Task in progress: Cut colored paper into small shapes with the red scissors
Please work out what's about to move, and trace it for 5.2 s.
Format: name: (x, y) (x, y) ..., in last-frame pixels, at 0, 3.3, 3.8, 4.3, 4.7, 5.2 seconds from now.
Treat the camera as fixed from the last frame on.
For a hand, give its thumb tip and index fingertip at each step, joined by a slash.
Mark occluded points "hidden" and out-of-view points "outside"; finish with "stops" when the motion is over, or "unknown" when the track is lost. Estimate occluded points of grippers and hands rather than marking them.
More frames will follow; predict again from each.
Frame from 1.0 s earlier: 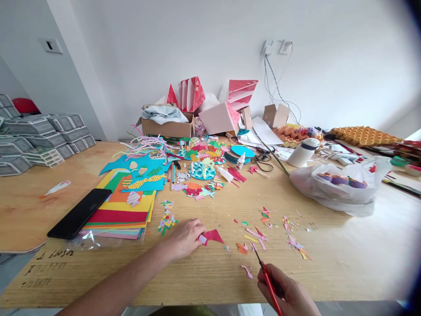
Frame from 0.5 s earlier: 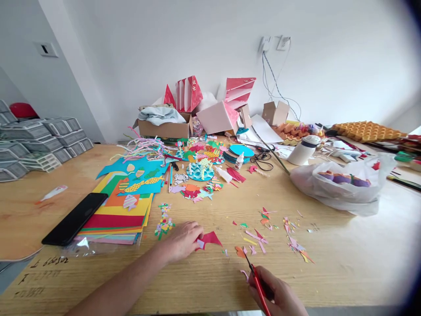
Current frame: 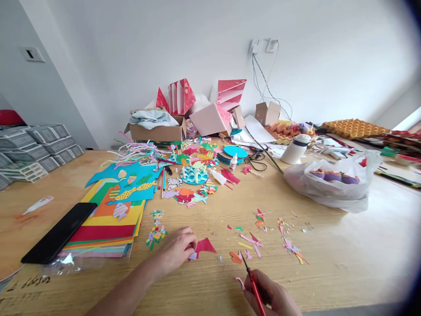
red-handled scissors: (254, 285) hidden hidden hidden (242, 249) (245, 241)
small lilac paper piece: (193, 255) (193, 255) (187, 243) (209, 249) (230, 253) (235, 242)
left hand: (192, 248)/(193, 254) (187, 240)/(192, 241) (188, 246)/(190, 244) (210, 251)/(208, 253) (234, 257)/(227, 254) (238, 240)/(230, 244)

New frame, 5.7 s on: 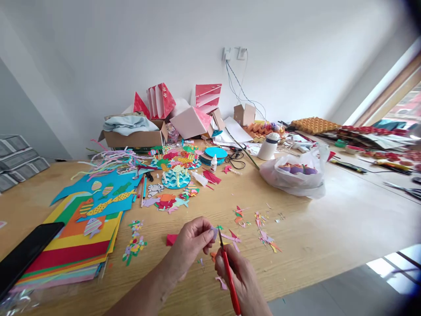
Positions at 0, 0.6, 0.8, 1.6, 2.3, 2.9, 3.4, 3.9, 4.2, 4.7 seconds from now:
red-handled scissors: (226, 265) (229, 265) (229, 267) (231, 266) (230, 267) (234, 242) (233, 242) (224, 263) stops
small lilac paper piece: (214, 234) (220, 236) (221, 236) (222, 235) (220, 237) (221, 243) (217, 234) (216, 231) stops
left hand: (218, 231)/(214, 238) (226, 232)/(221, 239) (226, 233)/(220, 239) (224, 231)/(222, 237) (221, 237)/(219, 243) (222, 243)/(217, 248) (220, 234)/(216, 241) (220, 230)/(217, 237) (221, 232)/(218, 239) (216, 230)/(213, 235)
right hand: (215, 256)/(220, 270) (220, 256)/(222, 268) (219, 256)/(223, 270) (220, 257)/(224, 274) (218, 257)/(225, 275) (223, 242)/(225, 242) (220, 239)/(224, 245) (213, 254)/(217, 265) (212, 254)/(218, 266) (211, 257)/(220, 273)

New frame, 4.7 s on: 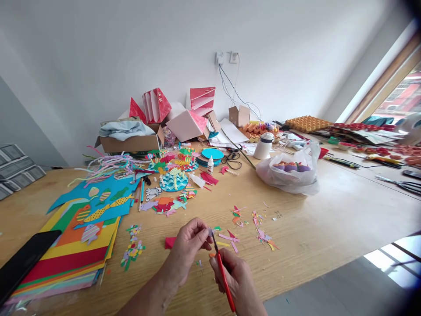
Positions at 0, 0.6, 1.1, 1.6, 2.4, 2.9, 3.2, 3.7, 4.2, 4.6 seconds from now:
red-handled scissors: (220, 264) (219, 264) (221, 267) (222, 268) (223, 271) (222, 270) (223, 272) (223, 273) (222, 271) (223, 274)
small lilac paper piece: (210, 233) (208, 234) (209, 236) (210, 237) (210, 239) (209, 238) (211, 241) (210, 239) (211, 239) (213, 244)
left hand: (212, 230)/(210, 235) (213, 234)/(211, 239) (212, 236)/(210, 241) (213, 234)/(212, 241) (213, 235)/(211, 242) (214, 237)/(212, 244) (215, 241)/(213, 246) (213, 236)/(210, 243) (215, 239)/(212, 246) (217, 244)/(215, 251)
right hand: (208, 257)/(218, 273) (207, 257)/(215, 272) (208, 260)/(219, 277) (210, 259)/(219, 276) (210, 263)/(220, 279) (209, 262)/(218, 277) (211, 263)/(220, 279) (210, 265)/(222, 282) stops

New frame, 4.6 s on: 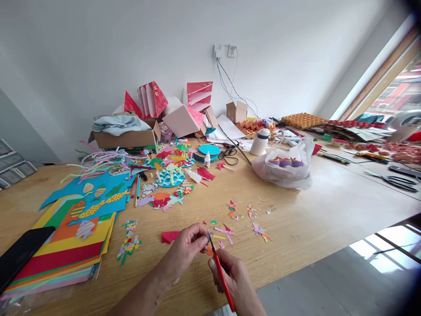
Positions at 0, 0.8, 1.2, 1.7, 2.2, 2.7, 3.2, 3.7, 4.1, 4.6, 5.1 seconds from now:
red-handled scissors: (218, 265) (222, 236) (215, 234) (219, 232) (219, 232) (213, 242) (217, 233) (218, 232) (215, 230) (211, 252) (204, 253)
small lilac paper piece: (209, 237) (206, 236) (206, 237) (206, 234) (205, 232) (204, 240) (201, 229) (203, 231) (202, 232) (196, 226) (194, 224)
left hand: (213, 237)/(210, 243) (207, 238)/(202, 242) (207, 238)/(203, 243) (205, 234)/(203, 236) (204, 228)/(202, 237) (204, 234)/(202, 240) (204, 226)/(200, 233) (202, 230)/(201, 237) (200, 232)/(200, 238) (196, 224)/(195, 229) (197, 223)/(196, 228)
right hand: (206, 259)/(216, 272) (212, 242)/(214, 240) (210, 238)/(211, 238) (206, 232)/(211, 234) (206, 230)/(212, 232) (215, 243)/(208, 245) (201, 234)/(207, 233) (203, 232)/(210, 234) (203, 231)/(207, 233) (201, 242)/(205, 254) (195, 244)/(204, 257)

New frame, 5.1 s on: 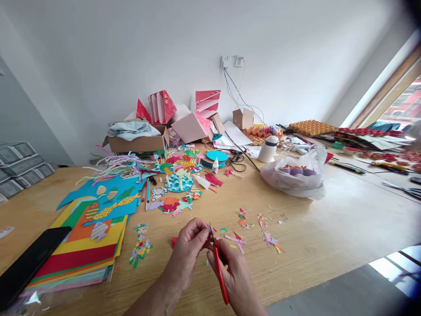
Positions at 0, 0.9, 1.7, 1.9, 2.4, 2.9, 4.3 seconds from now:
red-handled scissors: (218, 261) (221, 261) (224, 256) (227, 238) (219, 231) (220, 237) (251, 264)
small lilac paper piece: (209, 230) (212, 232) (206, 232) (207, 235) (208, 236) (198, 239) hidden
left hand: (212, 229)/(211, 234) (213, 232)/(213, 235) (209, 231)/(206, 232) (210, 233)/(207, 234) (210, 234)/(207, 238) (200, 236)/(197, 241) (139, 243)/(144, 246)
right hand: (209, 251)/(218, 264) (211, 254)/(223, 267) (214, 250)/(220, 261) (214, 241)/(217, 240) (209, 234)/(213, 233) (212, 238)/(215, 240) (246, 268)/(249, 270)

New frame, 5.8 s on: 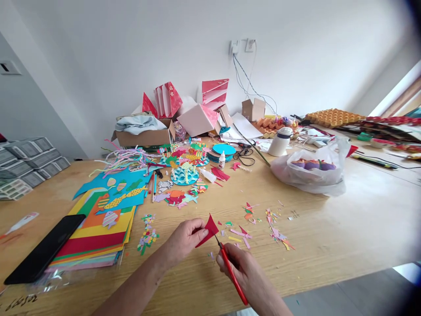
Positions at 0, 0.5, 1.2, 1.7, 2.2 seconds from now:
red-handled scissors: (226, 260) (224, 258) (220, 254) (223, 237) (221, 262)
red paper piece: (209, 231) (206, 231) (197, 236) (204, 237) (202, 231)
left hand: (211, 231)/(212, 239) (209, 233)/(209, 241) (204, 233)/(202, 242) (208, 238)/(207, 243) (208, 229)/(205, 237)
right hand: (218, 257)/(226, 271) (214, 253)/(225, 268) (209, 249)/(217, 260) (213, 238)/(216, 242) (211, 259)/(220, 270)

